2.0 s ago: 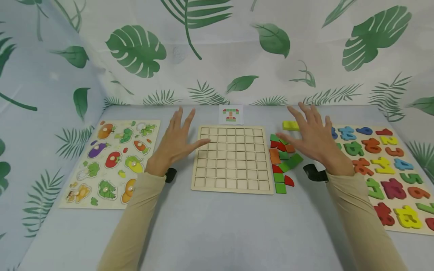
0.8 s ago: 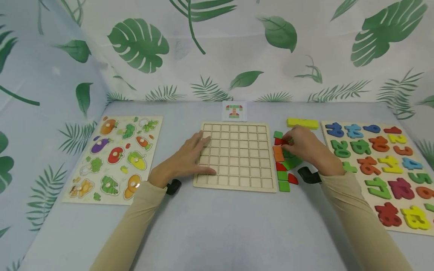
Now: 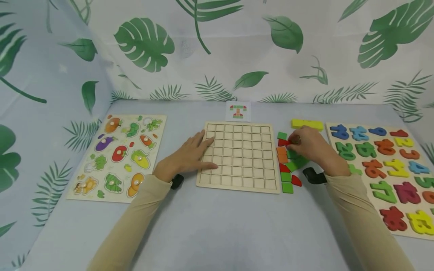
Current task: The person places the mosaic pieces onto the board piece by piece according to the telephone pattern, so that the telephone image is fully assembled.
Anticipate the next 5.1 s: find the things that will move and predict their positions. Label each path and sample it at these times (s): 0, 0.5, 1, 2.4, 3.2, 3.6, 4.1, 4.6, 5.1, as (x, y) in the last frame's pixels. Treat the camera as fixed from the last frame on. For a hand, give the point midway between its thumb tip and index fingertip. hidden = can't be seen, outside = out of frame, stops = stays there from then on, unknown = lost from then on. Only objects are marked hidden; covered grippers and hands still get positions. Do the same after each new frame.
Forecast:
red quarter-circle mosaic piece: (289, 143) (288, 143) (288, 141) (256, 136) stops
right hand: (295, 145) (295, 144) (292, 143) (263, 134) (262, 135) (261, 135) (261, 135) (263, 136) (290, 137)

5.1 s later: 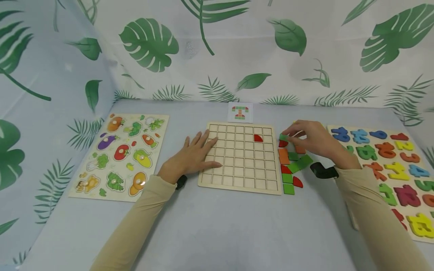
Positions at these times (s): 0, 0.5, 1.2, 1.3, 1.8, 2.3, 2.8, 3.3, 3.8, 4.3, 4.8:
green square mosaic piece: (293, 157) (293, 157) (292, 156) (292, 155) (293, 155) (295, 156) (282, 143) (254, 136) (249, 136) stops
right hand: (292, 138) (297, 155) (295, 157) (295, 157) (296, 156) (299, 156) (287, 142) (262, 134) (257, 134) stops

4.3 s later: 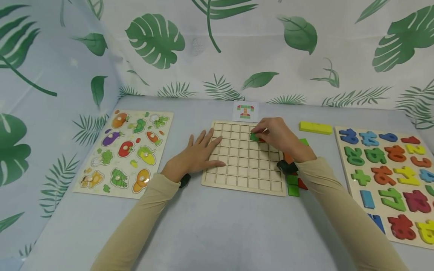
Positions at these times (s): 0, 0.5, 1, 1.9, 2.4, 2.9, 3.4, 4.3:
right hand: (261, 135) (260, 135) (259, 135) (259, 136) (268, 136) (302, 144) (308, 165) (311, 168)

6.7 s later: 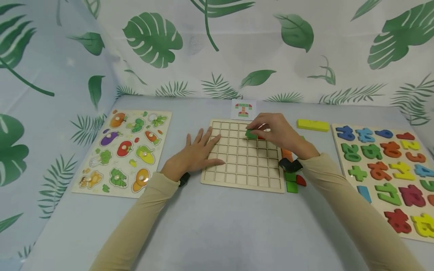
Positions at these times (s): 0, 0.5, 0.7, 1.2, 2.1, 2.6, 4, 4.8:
right hand: (257, 132) (251, 132) (250, 133) (249, 133) (248, 134) (250, 136) (308, 156) (308, 145)

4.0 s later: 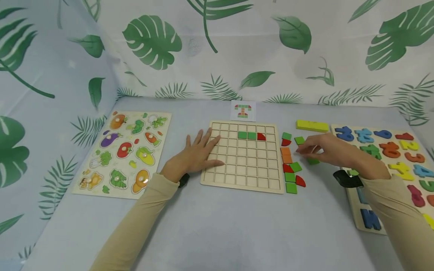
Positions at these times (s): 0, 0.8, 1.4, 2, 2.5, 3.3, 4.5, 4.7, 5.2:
green square mosaic piece: (286, 136) (286, 136) (285, 135) (286, 135) (286, 135) (287, 135) (233, 134) stops
right hand: (307, 157) (307, 146) (293, 136) (292, 136) (293, 135) (291, 134) (241, 132) stops

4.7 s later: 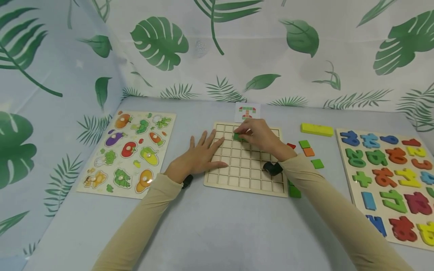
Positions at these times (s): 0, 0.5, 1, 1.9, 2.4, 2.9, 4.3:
right hand: (244, 135) (244, 135) (244, 135) (243, 137) (262, 137) (295, 147) (297, 149)

